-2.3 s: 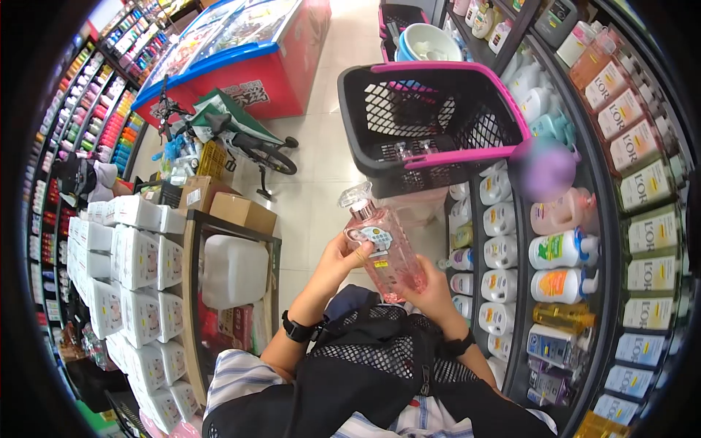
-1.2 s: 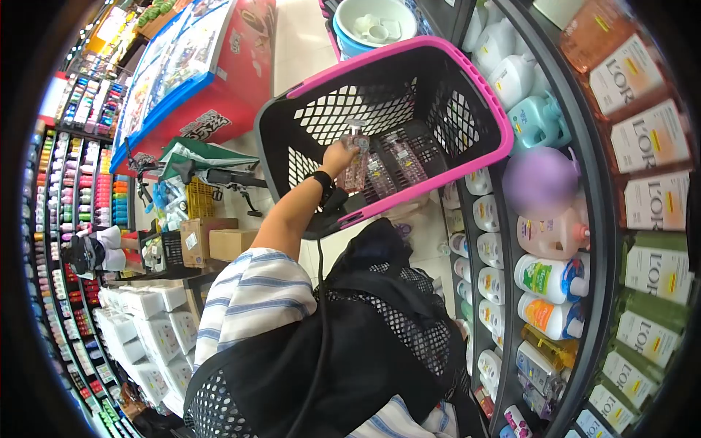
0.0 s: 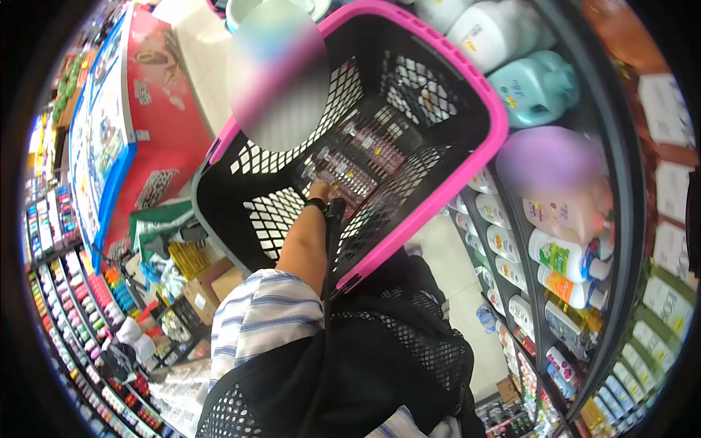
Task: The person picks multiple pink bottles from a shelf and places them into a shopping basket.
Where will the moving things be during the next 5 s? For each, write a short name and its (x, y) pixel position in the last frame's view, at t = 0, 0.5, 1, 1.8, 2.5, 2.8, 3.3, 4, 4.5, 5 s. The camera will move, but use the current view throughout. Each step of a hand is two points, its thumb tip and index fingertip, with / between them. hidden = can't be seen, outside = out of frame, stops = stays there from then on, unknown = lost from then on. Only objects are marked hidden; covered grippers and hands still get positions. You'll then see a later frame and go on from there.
pink pump bottle: hidden hidden (596, 424) (596, 424) (596, 424) (596, 424) (592, 427) (553, 429) (538, 428) (524, 431)
left hand: (331, 192)/(331, 190) (476, 212)/(459, 227) (481, 417)/(482, 403) (536, 409)/(538, 402) (551, 399)/(549, 392) (548, 399)/(547, 393) (545, 406)/(543, 399) (542, 432)/(557, 424) (529, 433)/(542, 423) outside/(525, 428)
right hand: (448, 346)/(444, 339) (419, 360)/(417, 356) (435, 382)/(435, 379) (547, 434)/(555, 431) (586, 433)/(594, 426) (592, 423)/(598, 417) (587, 426)/(588, 424) (539, 427)/(552, 423) (530, 427)/(539, 415) (514, 428)/(525, 416)

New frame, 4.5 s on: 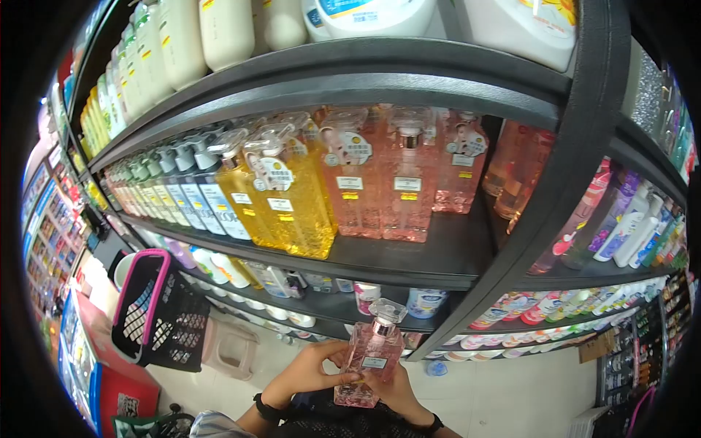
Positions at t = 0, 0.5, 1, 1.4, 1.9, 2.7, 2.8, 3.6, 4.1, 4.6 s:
pink pump bottle: (371, 359) (293, 375) (171, 379) (151, 382) (124, 339) (162, 321) (168, 323) (178, 333) (174, 333) hidden
left hand: (357, 380)/(356, 347) (286, 393)/(280, 366) (168, 390)/(170, 380) (157, 395)/(156, 387) (127, 348)/(125, 340) (159, 317)/(163, 325) (166, 319)/(170, 329) (186, 329)/(186, 332) (183, 328)/(185, 334) (153, 276)/(156, 281)
right hand: (362, 373)/(371, 350) (294, 387)/(303, 365) (182, 391)/(190, 375) (158, 393)/(164, 378) (131, 347)/(134, 338) (173, 306)/(174, 306) (175, 310)/(176, 310) (179, 319)/(181, 320) (177, 324)/(179, 325) (221, 382)/(232, 381)

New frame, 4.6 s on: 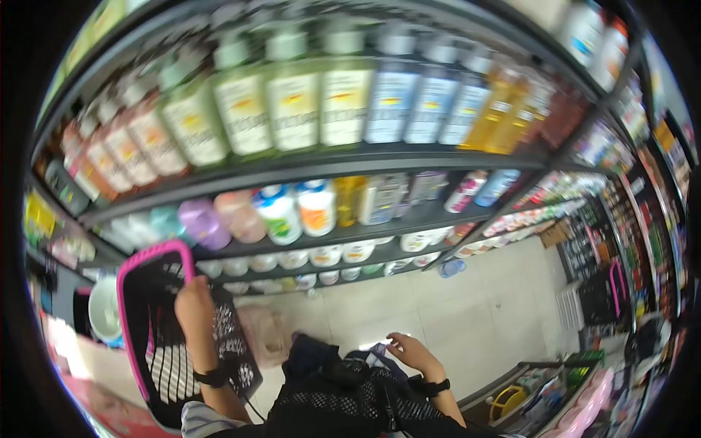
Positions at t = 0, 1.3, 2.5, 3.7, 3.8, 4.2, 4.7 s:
pink pump bottle: hidden (524, 111) (520, 111) (452, 346) (437, 367) (396, 408) (324, 400)
left hand: (219, 275)/(222, 280) (508, 220)/(499, 222) (506, 228)/(498, 234) (460, 364)/(435, 359) (442, 388)/(418, 383) (402, 434)/(381, 428) (328, 414)/(304, 411)
right hand: (393, 345)/(396, 336) (532, 211)/(529, 207) (534, 126)/(540, 114) (475, 349)/(454, 338) (461, 373)/(438, 364) (420, 418)/(393, 411) (343, 403)/(318, 392)

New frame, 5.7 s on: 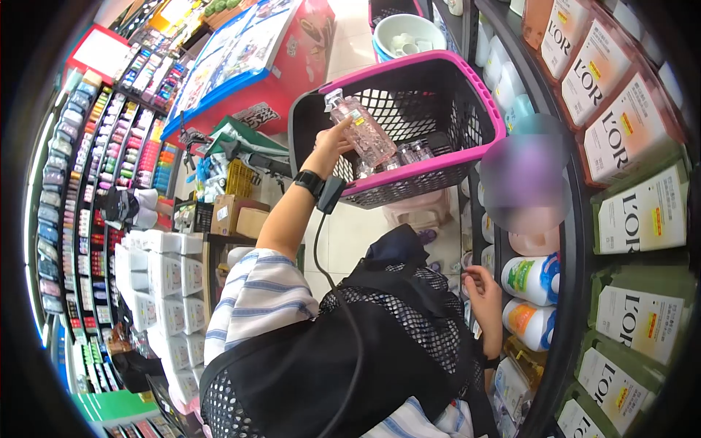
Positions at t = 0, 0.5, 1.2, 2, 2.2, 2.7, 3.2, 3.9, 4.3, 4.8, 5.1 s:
pink pump bottle: (363, 131) (387, 160) (399, 180) hidden hidden hidden hidden hidden hidden hidden hidden
left hand: (351, 120)/(354, 129) (382, 139)/(377, 143) (393, 161)/(388, 169) (462, 107)/(456, 123) (478, 306)/(474, 293) outside outside outside outside outside outside
right hand: (468, 278)/(468, 270) (465, 252)/(467, 248) (439, 254)/(445, 253) (417, 304)/(428, 303) (400, 346)/(409, 347) (359, 407)/(366, 407) outside outside unknown

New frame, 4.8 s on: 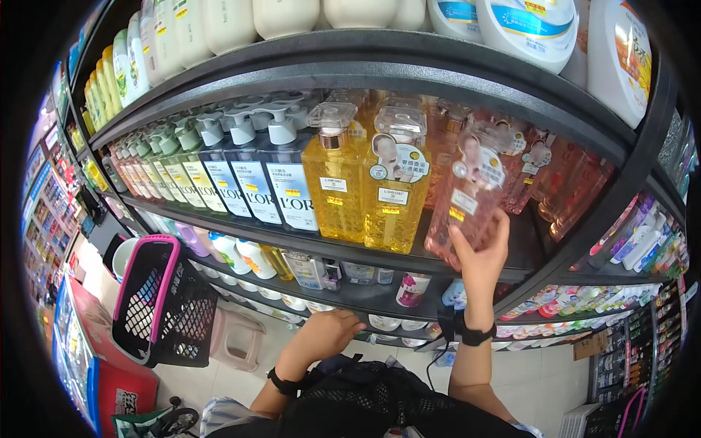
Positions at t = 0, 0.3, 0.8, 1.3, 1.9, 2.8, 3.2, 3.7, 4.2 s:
pink pump bottle: (467, 200) (438, 288) (355, 355) (307, 380) (193, 386) (149, 331) (119, 305) (151, 324) (174, 342)
left hand: (360, 327)/(353, 328) (367, 338)/(368, 317) (347, 375)/(340, 360) (306, 399)/(301, 388) (200, 403)/(198, 395) (153, 339)/(154, 335) (126, 309)/(121, 314) (147, 320)/(152, 330) (173, 338)/(175, 349)
right hand: (452, 231)/(484, 209) (416, 327)/(446, 279) (360, 370)/(363, 345) (316, 391)/(316, 370) (202, 395)/(201, 378) (153, 335)/(154, 324) (171, 285)/(169, 283) (216, 287)/(218, 290) (289, 325)/(291, 327)

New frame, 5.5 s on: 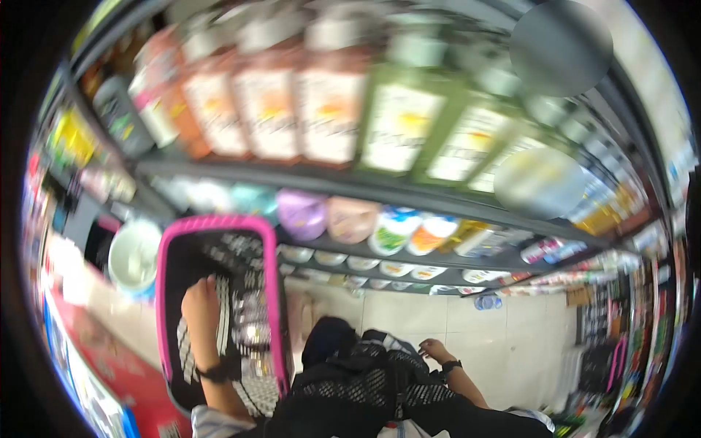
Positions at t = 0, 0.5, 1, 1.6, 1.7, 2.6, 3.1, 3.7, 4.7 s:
pink pump bottle: hidden hidden (619, 194) (619, 194) (619, 194) (619, 194) (629, 220) (606, 268) (546, 366)
left hand: (210, 278)/(208, 290) (525, 329)/(513, 327) (553, 325)/(543, 322) (570, 278)/(560, 279) (568, 280)/(559, 281) (574, 275)/(566, 277) (583, 274)/(575, 275) (602, 275)/(596, 263) (540, 378)/(523, 373)
right hand: (420, 345)/(418, 346) (453, 399)/(450, 400) (503, 352)/(499, 352) (623, 252)/(623, 242) (626, 245)/(626, 234) (607, 206)/(614, 196) (621, 238)/(623, 226) (599, 283)/(595, 271) (543, 370)/(532, 361)

